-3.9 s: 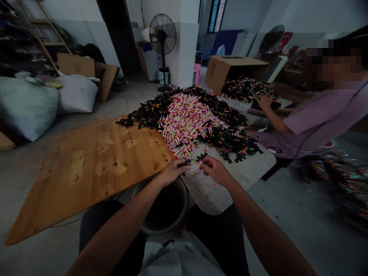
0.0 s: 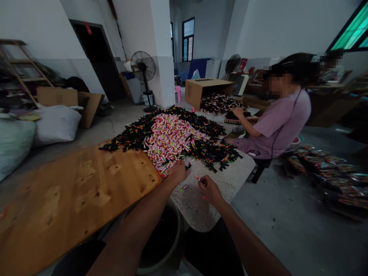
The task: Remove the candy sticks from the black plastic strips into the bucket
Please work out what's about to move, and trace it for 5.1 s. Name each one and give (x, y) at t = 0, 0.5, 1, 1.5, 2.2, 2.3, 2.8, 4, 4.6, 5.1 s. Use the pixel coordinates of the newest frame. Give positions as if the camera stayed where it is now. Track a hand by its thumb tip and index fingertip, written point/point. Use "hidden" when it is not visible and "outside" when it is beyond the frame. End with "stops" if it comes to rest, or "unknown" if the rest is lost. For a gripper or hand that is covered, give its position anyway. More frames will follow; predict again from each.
short black plastic strip with candy sticks: (188, 166) (191, 171) (178, 186) (176, 187) (173, 197) (172, 210) hidden hidden hidden hidden
bunch of black plastic strips: (217, 154) (217, 154) (217, 154) (217, 154) (217, 154) (217, 154) (215, 154) (193, 163) (193, 162) (191, 164)
black plastic strip with candy sticks: hidden hidden hidden hidden hidden hidden hidden hidden (182, 181) (166, 185)
left hand: (190, 171)/(186, 167) (191, 174)/(191, 170) (186, 190)/(187, 191) (183, 191)/(181, 195) (180, 201)/(179, 206) (177, 213)/(174, 218) (159, 211)/(163, 209) (183, 186)/(183, 184) (184, 185)/(185, 175) (169, 182)/(168, 179)
right hand: (199, 182)/(200, 183) (208, 181)/(210, 182) (188, 182)/(187, 181) (186, 185)/(186, 181) (183, 202)/(181, 200) (183, 213)/(180, 211) (227, 149)/(234, 150) (203, 179)/(202, 180) (190, 180)/(188, 178) (182, 191)/(182, 192)

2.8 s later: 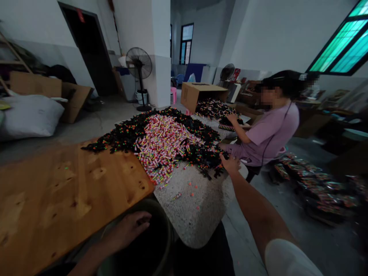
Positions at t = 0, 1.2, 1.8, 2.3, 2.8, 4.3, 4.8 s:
bunch of black plastic strips: (209, 159) (188, 169) (189, 168) (187, 170) stops
black plastic strip with candy sticks: hidden hidden (175, 187) (158, 192) (163, 192) (149, 226) hidden
left hand: (148, 223)/(152, 219) (176, 193)/(176, 190) (178, 192)/(179, 181) (161, 190)/(160, 185) (164, 195)/(167, 196) (156, 228)/(157, 233) (164, 206)/(165, 205)
right hand: (222, 154)/(228, 156) (197, 186)/(196, 186) (183, 187)/(181, 184) (174, 198)/(174, 199) (172, 190)/(173, 187) (159, 218)/(158, 217) (179, 188)/(179, 185)

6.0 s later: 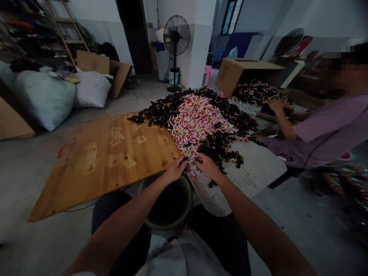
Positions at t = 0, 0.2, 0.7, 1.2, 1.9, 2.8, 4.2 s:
small bunch of black candy strips: (186, 162) (186, 163) (186, 167) (183, 182) (186, 172) (185, 173) (175, 186)
left hand: (190, 161)/(189, 163) (189, 163)/(189, 166) (190, 168)/(192, 171) (193, 190)/(194, 196) (189, 172)/(192, 176) (190, 173)/(194, 177) (178, 188)/(176, 188)
right hand: (193, 161)/(191, 159) (195, 163)/(191, 158) (196, 166)/(191, 162) (191, 171)/(185, 171) (195, 173)/(194, 169) (194, 172)/(194, 172) (203, 171)/(203, 174)

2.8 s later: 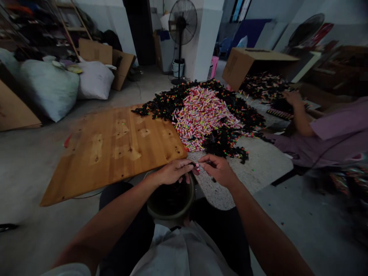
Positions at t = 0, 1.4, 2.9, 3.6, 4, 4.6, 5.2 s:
small bunch of black candy strips: (191, 166) (180, 178) hidden hidden hidden hidden hidden
long black plastic strip with colored tips: hidden (215, 178) (208, 181) (186, 157) (187, 162) (187, 163) (188, 167)
left hand: (196, 167)/(199, 171) (182, 180)/(180, 181) (209, 188)/(210, 187) (194, 165)/(191, 165) (198, 168)/(197, 167) (199, 170)/(199, 168) (197, 175)/(195, 177)
right hand: (200, 165)/(200, 165) (208, 165)/(208, 168) (196, 165)/(201, 166) (207, 171)/(209, 170) (206, 170)/(205, 168) (205, 172)/(204, 169) (200, 181)/(200, 177)

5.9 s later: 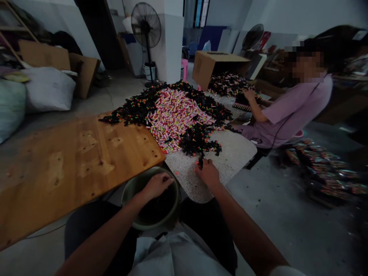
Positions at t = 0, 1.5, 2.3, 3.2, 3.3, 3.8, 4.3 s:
short black plastic strip with pink candy: (201, 163) (178, 170) (177, 170) (177, 172) (177, 172) (170, 178) hidden
left hand: (173, 179)/(171, 183) (184, 173)/(185, 171) (183, 172)/(186, 168) (185, 176)/(184, 178) (184, 177)/(183, 178) (176, 182)/(175, 182) (174, 174)/(174, 168)
right hand: (197, 165)/(202, 161) (187, 165)/(187, 163) (187, 169)/(187, 168) (186, 171)/(187, 170) (185, 171)/(186, 170) (179, 171)/(179, 174) (188, 158)/(190, 152)

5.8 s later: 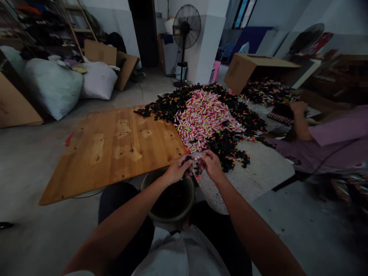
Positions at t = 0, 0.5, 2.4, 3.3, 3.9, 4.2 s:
black plastic strip with candy sticks: (191, 163) (194, 164) (185, 174) hidden hidden hidden
black plastic strip with candy sticks: hidden hidden hidden (200, 164) (196, 172) (197, 167)
left hand: (193, 160)/(194, 161) (196, 164)/(197, 164) (190, 177)/(191, 181) (202, 171)/(197, 165) (203, 170)/(202, 167) (204, 169)/(204, 168)

